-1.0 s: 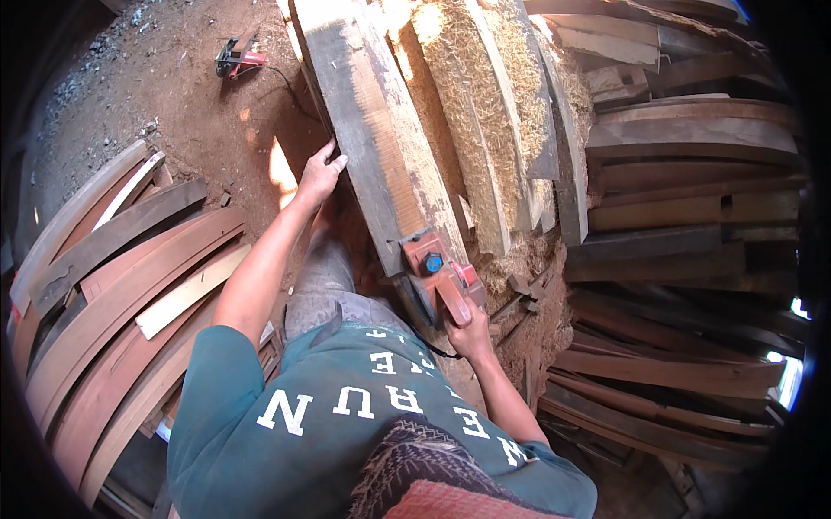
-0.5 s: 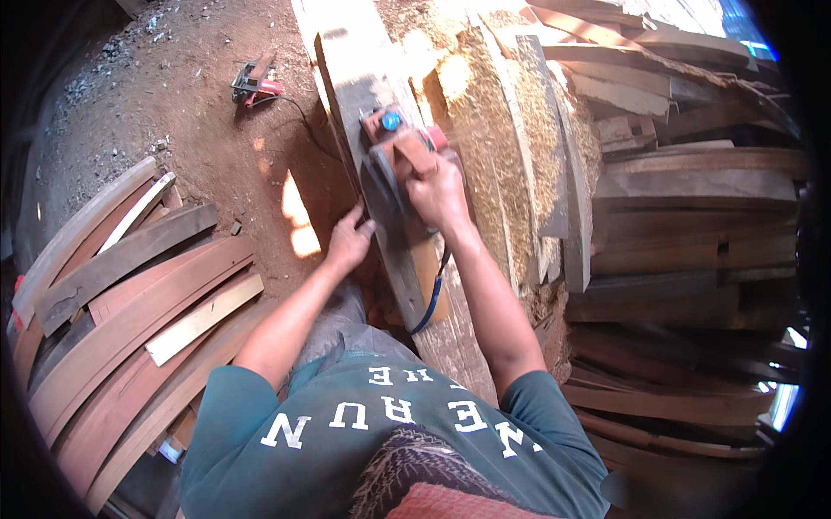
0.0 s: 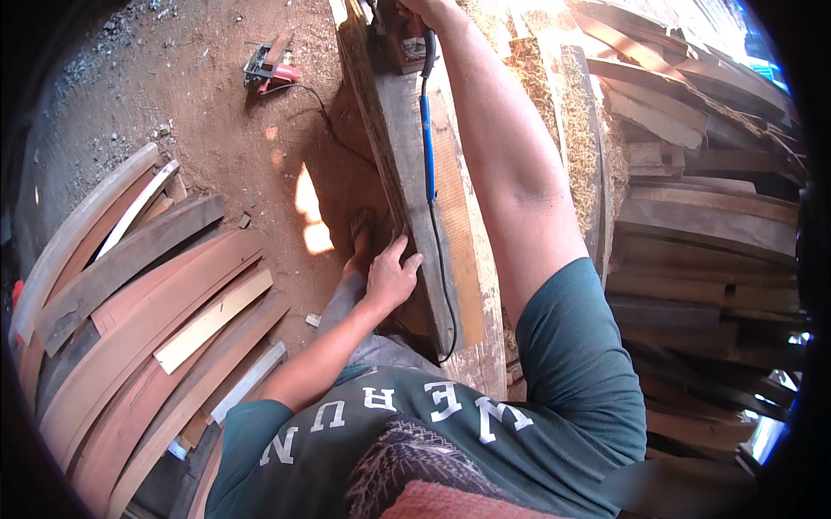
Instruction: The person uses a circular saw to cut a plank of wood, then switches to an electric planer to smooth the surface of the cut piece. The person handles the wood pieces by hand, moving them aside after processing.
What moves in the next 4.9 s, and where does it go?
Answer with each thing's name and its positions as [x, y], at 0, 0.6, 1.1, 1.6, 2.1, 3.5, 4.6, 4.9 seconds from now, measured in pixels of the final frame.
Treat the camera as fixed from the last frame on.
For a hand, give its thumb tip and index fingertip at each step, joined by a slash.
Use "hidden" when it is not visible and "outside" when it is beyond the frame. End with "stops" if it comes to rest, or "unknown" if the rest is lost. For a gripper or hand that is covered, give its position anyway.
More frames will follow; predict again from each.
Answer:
electric hand planer with blue knob: [397, 29] [450, 333] [436, 226] [370, 26] [440, 287] [427, 111] [459, 293] [464, 338]
left hand: [416, 258]/[403, 232] [352, 297]/[344, 279] [335, 310]/[327, 298] [309, 298]/[303, 290] [351, 305]/[346, 293] [429, 347]/[423, 329] [295, 299]/[299, 287] [305, 263]/[301, 241]
right hand: outside [457, 358]/[460, 340] [445, 241]/[445, 228] [363, 2]/[366, 10] [447, 311]/[447, 301] [439, 124]/[434, 97] [466, 317]/[465, 306] [466, 364]/[470, 350]

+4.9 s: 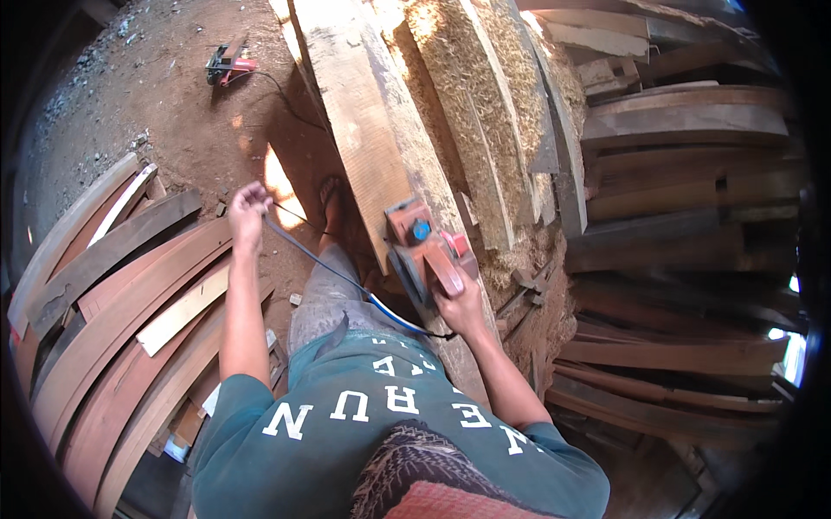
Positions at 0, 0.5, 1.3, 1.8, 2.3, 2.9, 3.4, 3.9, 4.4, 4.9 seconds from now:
electric hand planer with blue knob: [428, 257] [346, 26] [339, 74] [405, 257] [318, 29] [346, 22] outside [420, 193] [516, 293] [506, 297]
long thick wooden plank: [360, 110] [360, 110] [360, 110] [360, 110] [360, 110] [360, 110] [360, 110] [360, 110] [374, 127] [374, 106]
left hand: [263, 205]/[258, 184] [399, 276]/[373, 245] [397, 265]/[376, 244] [379, 283]/[379, 260] [403, 267]/[386, 242] [399, 272]/[384, 259] [395, 275]/[374, 272] [388, 250]/[376, 248] [395, 276]/[384, 272] [401, 257]/[388, 240]
right hand: [436, 287]/[438, 271] [358, 12]/[349, 2] [346, 74]/[334, 66] [419, 287]/[419, 269] [317, 4]/[311, 10] [347, 27]/[352, 15] outside [434, 218]/[433, 198] [517, 307]/[521, 292] [504, 304]/[510, 289]

